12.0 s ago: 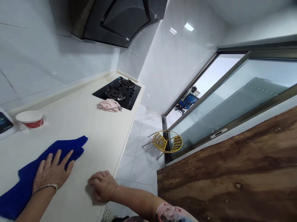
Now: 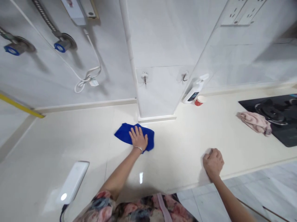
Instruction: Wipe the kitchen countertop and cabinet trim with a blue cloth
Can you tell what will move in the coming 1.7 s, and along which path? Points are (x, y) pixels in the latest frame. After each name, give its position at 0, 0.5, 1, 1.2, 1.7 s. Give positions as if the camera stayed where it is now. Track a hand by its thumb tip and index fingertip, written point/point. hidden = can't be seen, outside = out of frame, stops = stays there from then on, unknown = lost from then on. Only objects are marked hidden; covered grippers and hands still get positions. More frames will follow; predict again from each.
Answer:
blue cloth: (135, 136) (165, 134) (182, 133) (175, 134) (127, 133)
left hand: (146, 135)/(139, 128) (173, 136)/(173, 127) (188, 137)/(189, 128) (181, 137)/(182, 129) (135, 133)/(133, 126)

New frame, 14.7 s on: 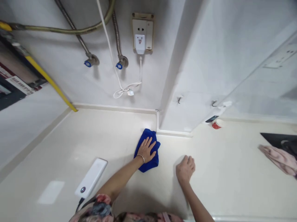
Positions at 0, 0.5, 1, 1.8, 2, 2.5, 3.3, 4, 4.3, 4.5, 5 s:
blue cloth: (148, 150) (149, 155) (147, 148) (148, 122) (148, 120) (146, 128) (180, 177) (181, 186) (188, 189) (196, 192) (165, 157)
left hand: (155, 152)/(156, 142) (157, 155)/(155, 144) (156, 153)/(154, 143) (155, 122)/(156, 118) (155, 119)/(155, 116) (155, 132)/(153, 125) (188, 200)/(194, 186) (185, 206)/(193, 203) (195, 211)/(203, 208) (203, 215)/(211, 211) (172, 166)/(175, 159)
right hand: (183, 163)/(186, 155) (184, 165)/(185, 156) (209, 181)/(209, 170) (211, 182)/(209, 170) (211, 182)/(209, 171) (211, 180)/(209, 169) (210, 178)/(208, 168) (216, 182)/(215, 171) (215, 182)/(215, 171) (216, 182)/(215, 172) (218, 184)/(215, 174)

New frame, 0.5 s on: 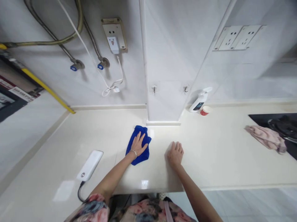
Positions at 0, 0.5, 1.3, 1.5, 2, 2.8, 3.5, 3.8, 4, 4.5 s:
blue cloth: (139, 145) (138, 139) (139, 116) (139, 114) (136, 122) (167, 160) (167, 167) (174, 169) (181, 171) (154, 145)
left hand: (146, 144)/(144, 135) (146, 142)/(144, 134) (145, 116)/(146, 112) (145, 113)/(146, 110) (145, 124)/(143, 119) (173, 178)/(179, 166) (170, 182)/(177, 179) (179, 185)/(186, 183) (186, 188)/(193, 185) (160, 152)/(163, 146)
right hand: (172, 150)/(173, 143) (193, 161)/(193, 152) (195, 162)/(193, 152) (195, 162)/(193, 153) (195, 160)/(193, 151) (195, 159)/(193, 150) (200, 162)/(200, 152) (199, 162)/(199, 153) (200, 161)/(199, 154) (201, 163)/(199, 155)

